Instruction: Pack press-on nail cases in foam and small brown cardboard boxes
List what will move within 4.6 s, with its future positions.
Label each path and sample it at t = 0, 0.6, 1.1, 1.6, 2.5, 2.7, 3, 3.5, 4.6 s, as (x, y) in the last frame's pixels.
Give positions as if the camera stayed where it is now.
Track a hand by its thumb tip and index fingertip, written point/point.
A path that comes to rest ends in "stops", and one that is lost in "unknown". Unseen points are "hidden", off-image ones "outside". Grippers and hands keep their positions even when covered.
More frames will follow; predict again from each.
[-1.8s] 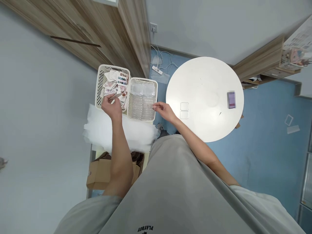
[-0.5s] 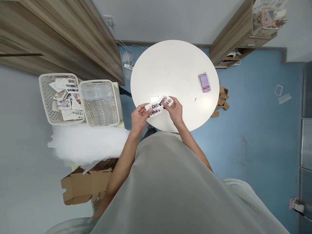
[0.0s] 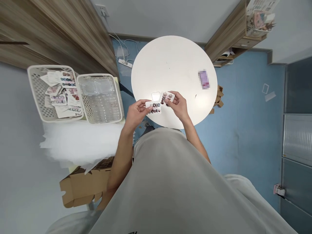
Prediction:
clear plastic nail case: (156, 98) (156, 98) (156, 98) (156, 98) (156, 98) (156, 98) (156, 98) (156, 98) (165, 105)
white card of dark red press-on nails: (167, 98) (156, 100) (148, 104) (158, 102) (168, 103) (164, 105) (160, 105) (159, 105) (166, 109)
white card of dark patterned press-on nails: (154, 107) (111, 108) (54, 103) (65, 99) (90, 92) (90, 92) (90, 92) hidden hidden
left hand: (155, 107)/(151, 102) (119, 107)/(117, 101) (56, 100)/(49, 104) unknown
right hand: (165, 99)/(166, 93) (156, 100)/(162, 95) (150, 105)/(156, 100) (158, 102)/(162, 98) (168, 107)/(167, 101) (165, 106)/(166, 104) (163, 107)/(163, 106) (162, 107)/(162, 107) (168, 113)/(169, 110)

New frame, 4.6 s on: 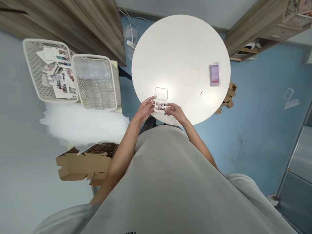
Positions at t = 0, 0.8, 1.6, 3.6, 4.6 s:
clear plastic nail case: (161, 101) (162, 110) (159, 105) (148, 85) (148, 85)
white card of dark red press-on nails: (160, 106) (161, 109) (159, 107) (148, 85) (148, 85)
white foam sheet: hidden hidden hidden (75, 127) (143, 101)
left hand: (156, 99)/(157, 98) (153, 103)/(156, 102) (155, 111)/(151, 99) (95, 128)/(96, 126) (126, 94)/(134, 92)
right hand: (163, 110)/(166, 107) (171, 111)/(167, 108) (162, 112)/(165, 106) (105, 124)/(112, 123) (160, 121)/(164, 119)

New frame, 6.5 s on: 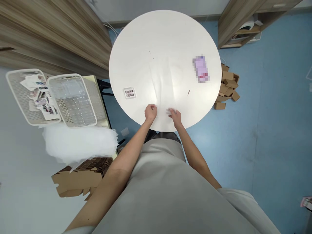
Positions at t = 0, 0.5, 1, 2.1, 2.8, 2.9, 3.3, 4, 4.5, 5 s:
clear plastic nail case: (129, 93) (129, 93) (130, 94) (158, 108) (153, 113) stops
white card of dark red press-on nails: (129, 93) (129, 93) (131, 94) (159, 108) hidden hidden hidden hidden hidden hidden
white foam sheet: (163, 91) (163, 95) (164, 96) (162, 95) (155, 89) (155, 90) (157, 92) (159, 94) (157, 97) (158, 97)
right hand: (170, 108)/(168, 109) (173, 111)/(175, 116) (173, 114)/(174, 117) (169, 113)/(168, 115) (153, 114)/(153, 113) (157, 112)/(157, 111) (158, 108)/(161, 109) (159, 108)/(162, 111) (160, 122)/(155, 111) (160, 123)/(157, 112)

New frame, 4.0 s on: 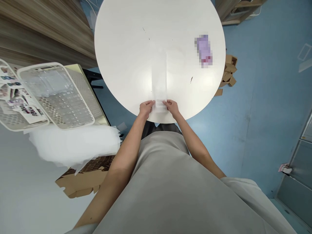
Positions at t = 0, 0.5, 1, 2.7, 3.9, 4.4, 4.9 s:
white foam sheet: (159, 83) (157, 86) (158, 87) (155, 86) (153, 81) (153, 78) (153, 78)
left hand: (156, 100)/(154, 101) (153, 104)/(153, 104) (153, 105)/(152, 104) (157, 103)/(156, 104) (154, 104)/(156, 94) (154, 95)/(154, 93) (153, 88)/(151, 93)
right hand: (161, 99)/(163, 102) (163, 114)/(157, 102) (162, 114)/(158, 103) (160, 100)/(162, 102) (161, 103)/(157, 95) (157, 94)/(158, 92) (157, 87)/(160, 84)

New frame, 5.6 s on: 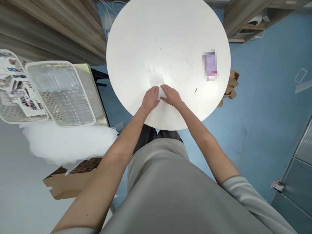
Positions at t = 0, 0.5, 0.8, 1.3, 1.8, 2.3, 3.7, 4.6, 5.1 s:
white foam sheet: (158, 84) (158, 86) (158, 86) (159, 83) (160, 82) (159, 81) (127, 79) stops
brown cardboard box blank: (66, 184) (66, 184) (66, 184) (66, 184) (66, 184) (66, 184) (66, 184) (66, 184) (76, 187)
left hand: (162, 102)/(160, 86) (159, 102)/(160, 89) (158, 100)/(157, 89) (155, 82)/(153, 89) (161, 82)/(155, 72) (154, 86)/(153, 82) (118, 107)/(118, 100) (115, 169)/(111, 164) (103, 175)/(100, 173)
right hand: (160, 97)/(159, 86) (159, 101)/(158, 89) (158, 99)/(159, 89) (160, 88)/(164, 90) (161, 86)/(165, 89) (157, 85)/(162, 86) (134, 97)/(136, 98) (137, 148)/(142, 145) (128, 166)/(134, 161)

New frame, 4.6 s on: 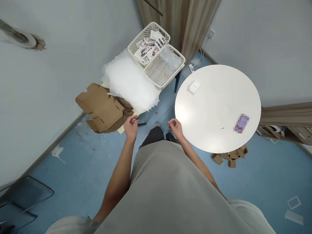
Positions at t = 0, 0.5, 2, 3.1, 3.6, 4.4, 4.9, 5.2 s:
brown cardboard box blank: (100, 108) (98, 107) (154, 101) (208, 110) (205, 110) (201, 115) (203, 113) (204, 112)
left hand: (136, 120)/(137, 116) (119, 118)/(117, 115) (150, 128)/(163, 125) (196, 124)/(198, 121) (199, 106)/(196, 105) (193, 112)/(193, 111) (192, 110)/(191, 104) (193, 110)/(190, 106)
right hand: (168, 121)/(170, 123) (157, 124)/(159, 126) (169, 123)/(178, 112) (211, 124)/(212, 122) (207, 113)/(214, 111) (191, 127)/(202, 119) (196, 126)/(204, 117) (196, 126)/(204, 117)

